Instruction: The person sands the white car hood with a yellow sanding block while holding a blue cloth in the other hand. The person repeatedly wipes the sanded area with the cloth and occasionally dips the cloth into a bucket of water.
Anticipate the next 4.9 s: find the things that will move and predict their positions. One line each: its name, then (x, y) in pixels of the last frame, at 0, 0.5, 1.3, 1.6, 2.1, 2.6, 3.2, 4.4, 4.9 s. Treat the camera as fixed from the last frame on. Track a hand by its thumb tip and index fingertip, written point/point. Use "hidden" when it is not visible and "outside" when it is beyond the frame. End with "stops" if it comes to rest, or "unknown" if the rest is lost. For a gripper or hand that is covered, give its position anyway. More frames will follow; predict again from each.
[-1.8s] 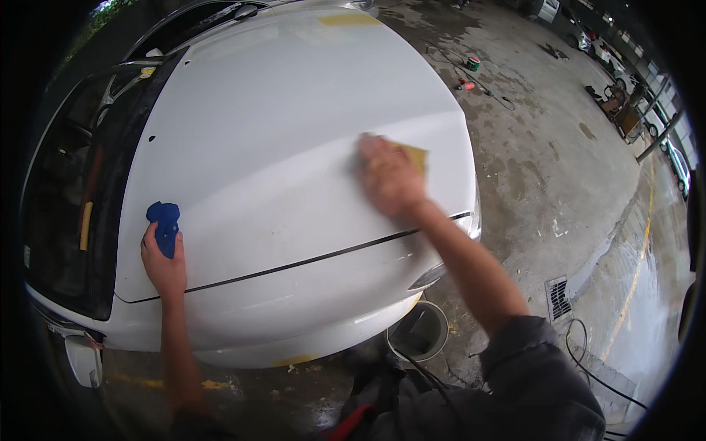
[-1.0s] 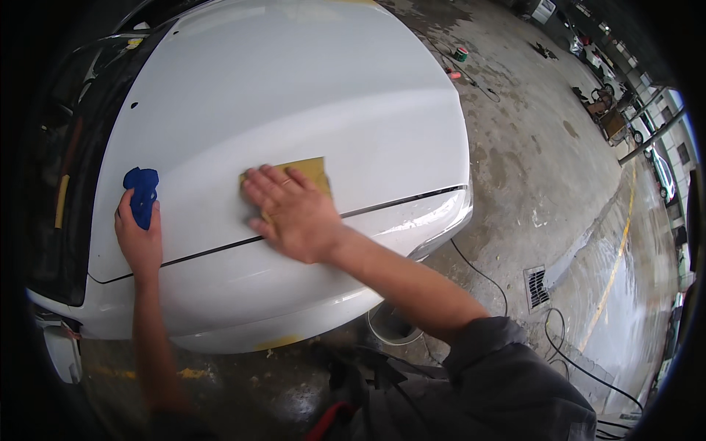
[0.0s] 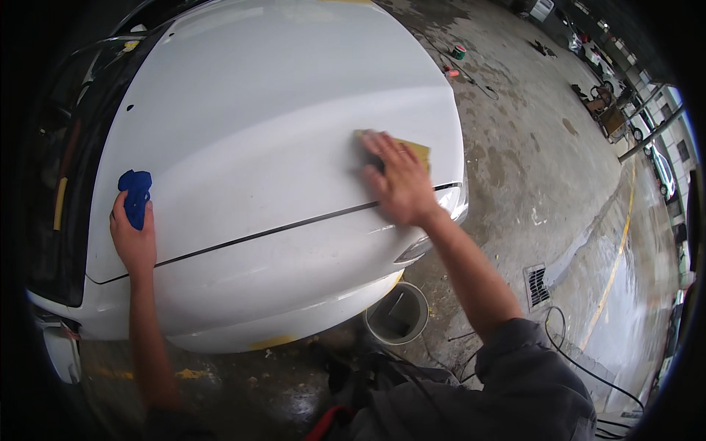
blue cloth: (135, 194) (137, 192) (132, 198) (136, 193) (134, 193) (140, 184) (134, 194) (386, 316) (408, 316)
yellow sanding block: (397, 157) (428, 147) (427, 126) (376, 143) (393, 131) (447, 109) (356, 173) (398, 319) (401, 338)
left hand: (144, 203)/(123, 191) (145, 200)/(124, 188) (141, 206)/(120, 194) (144, 203)/(124, 191) (145, 203)/(123, 191) (152, 196)/(130, 185) (142, 203)/(123, 192) (389, 320)/(390, 312) (401, 316)/(403, 311)
right hand: (365, 168)/(368, 135) (399, 155)/(405, 128) (389, 122)/(402, 102) (337, 156)/(345, 123) (356, 133)/(364, 107) (435, 112)/(446, 98) (340, 175)/(345, 142) (398, 315)/(392, 320) (410, 329)/(406, 333)

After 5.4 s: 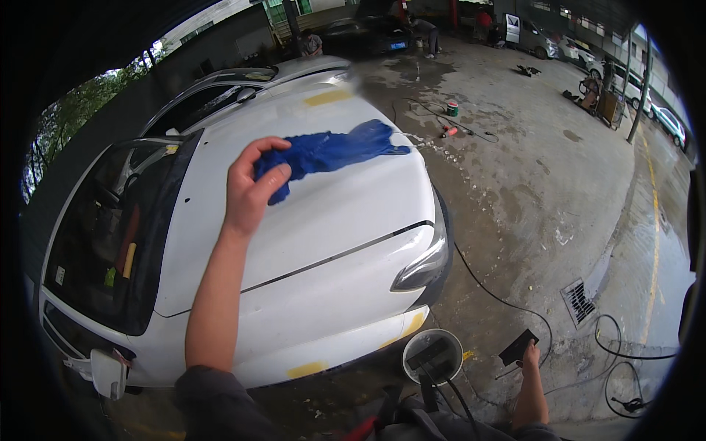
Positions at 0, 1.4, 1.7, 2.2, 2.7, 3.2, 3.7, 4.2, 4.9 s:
blue cloth: (325, 152) (237, 247) (185, 271) stops
yellow sanding block: (517, 348) (325, 246) (394, 193) (374, 204) (336, 214) (301, 228) (293, 226) (287, 227) (313, 215)
left hand: (285, 170)/(285, 149) (235, 265)/(230, 253) (188, 285)/(180, 277) stops
right hand: (532, 339)/(527, 346) (309, 270)/(296, 242) (368, 202)/(373, 180) (352, 213)/(354, 191) (314, 227)/(312, 203) (280, 246)/(277, 222) (269, 244)/(268, 220) (264, 244)/(261, 219) (296, 231)/(292, 210)

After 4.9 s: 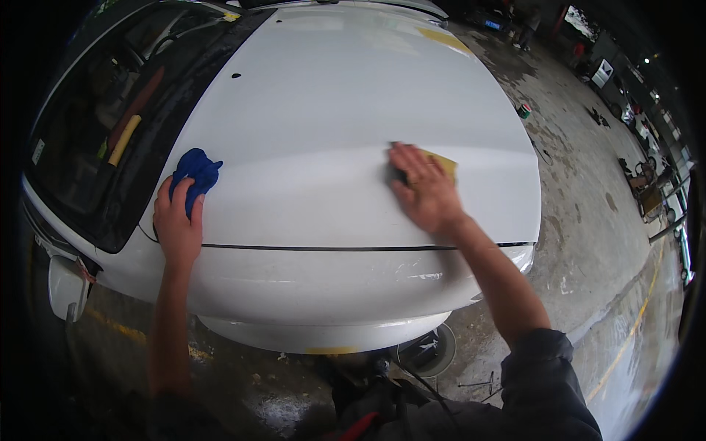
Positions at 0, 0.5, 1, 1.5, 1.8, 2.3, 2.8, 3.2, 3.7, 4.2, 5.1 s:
blue cloth: (196, 175) (198, 174) (199, 171) (196, 174) (202, 168) (202, 168) (201, 167) (194, 173) (196, 171) (197, 170) (275, 182)
yellow sanding block: (428, 171) (403, 187) (379, 194) (447, 193) (374, 205) (330, 207) (355, 204) (425, 208) (410, 211) (416, 213) (461, 209)
left hand: (196, 196)/(187, 179) (199, 196)/(189, 179) (198, 192)/(189, 175) (195, 194)/(185, 178) (202, 189)/(193, 173) (201, 188)/(191, 172) (201, 187)/(191, 171) (193, 192)/(184, 176) (194, 191)/(185, 176) (197, 192)/(186, 176) (281, 197)/(266, 200)
right hand: (397, 181)/(397, 149) (366, 204)/(365, 167) (343, 214)/(343, 177) (417, 204)/(417, 171) (331, 226)/(335, 185) (288, 232)/(290, 191) (315, 228)/(318, 187) (381, 222)/(388, 182) (365, 227)/(375, 185) (371, 230)/(383, 188) (426, 209)/(442, 177)

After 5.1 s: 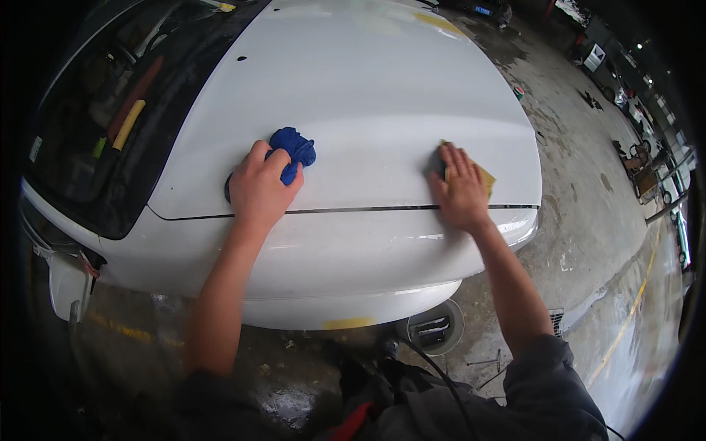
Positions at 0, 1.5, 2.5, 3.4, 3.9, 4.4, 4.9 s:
blue cloth: (290, 151) (155, 183) stops
yellow sanding block: (467, 174) (366, 160) (344, 148) (412, 143) (389, 138) (392, 148) (406, 159)
left hand: (296, 166)/(282, 169) (160, 199)/(147, 197) stops
right hand: (434, 175)/(446, 146) (319, 173)/(329, 135) (305, 166)/(311, 129) (385, 163)/(390, 124) (365, 161)/(366, 121) (373, 174)/(368, 136) (386, 182)/(383, 146)

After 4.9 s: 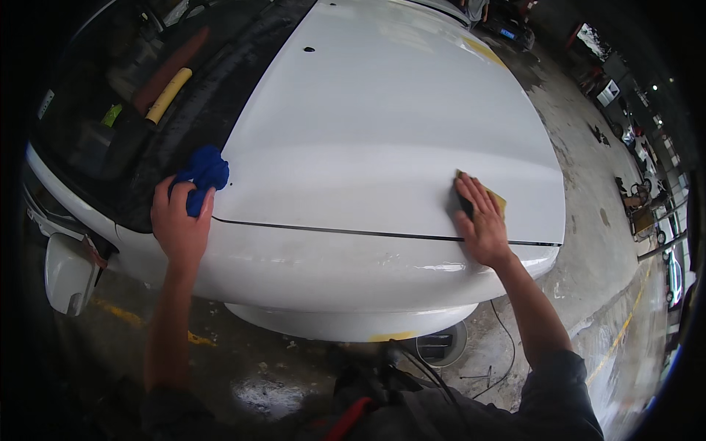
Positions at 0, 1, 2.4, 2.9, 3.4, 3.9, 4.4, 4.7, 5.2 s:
blue cloth: (205, 173) (206, 171) (270, 154) (249, 168) (168, 165) (166, 164) (166, 164) (159, 173) (161, 171)
yellow sanding block: (481, 197) (461, 200) (340, 192) (378, 197) (306, 182) (300, 184) (311, 189) (411, 217) (421, 200)
left hand: (208, 192)/(190, 187) (206, 190)/(190, 186) (275, 174)/(264, 170) (244, 190)/(231, 185) (173, 174)/(158, 176) (170, 175)/(154, 178) (170, 176)/(154, 177) (167, 182)/(150, 183) (165, 180)/(149, 183)
right hand: (461, 214)/(461, 180) (438, 227)/(437, 187) (305, 227)/(301, 184) (346, 234)/(337, 190) (285, 229)/(269, 188) (284, 234)/(268, 191) (297, 243)/(276, 201) (390, 272)/(371, 224) (400, 238)/(389, 190)

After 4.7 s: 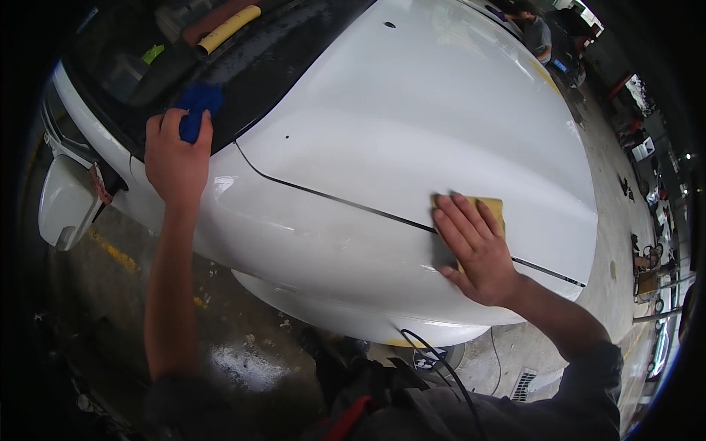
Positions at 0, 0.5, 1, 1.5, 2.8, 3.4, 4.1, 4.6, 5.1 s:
blue cloth: (199, 106) (201, 104) (198, 106) (200, 106) (217, 95) (204, 101) (208, 100) (210, 98) (214, 98)
yellow sanding block: (475, 223) (489, 207) (476, 178) (462, 192) (298, 129) (354, 168) (377, 161) (348, 143) (328, 136)
left hand: (206, 117)/(184, 115) (204, 115)/(182, 114) (202, 122)/(182, 120) (206, 121)/(185, 119) (223, 107)/(203, 104) (211, 114)/(190, 113) (215, 111)/(195, 110) (218, 108)/(197, 107) (222, 108)/(202, 107)
right hand: (437, 276)/(433, 220) (458, 242)/(459, 189) (451, 215)/(447, 163) (438, 235)/(426, 181) (273, 177)/(256, 132) (330, 214)/(308, 164) (350, 199)/(331, 155) (319, 185)/(297, 140) (294, 176)/(282, 133)

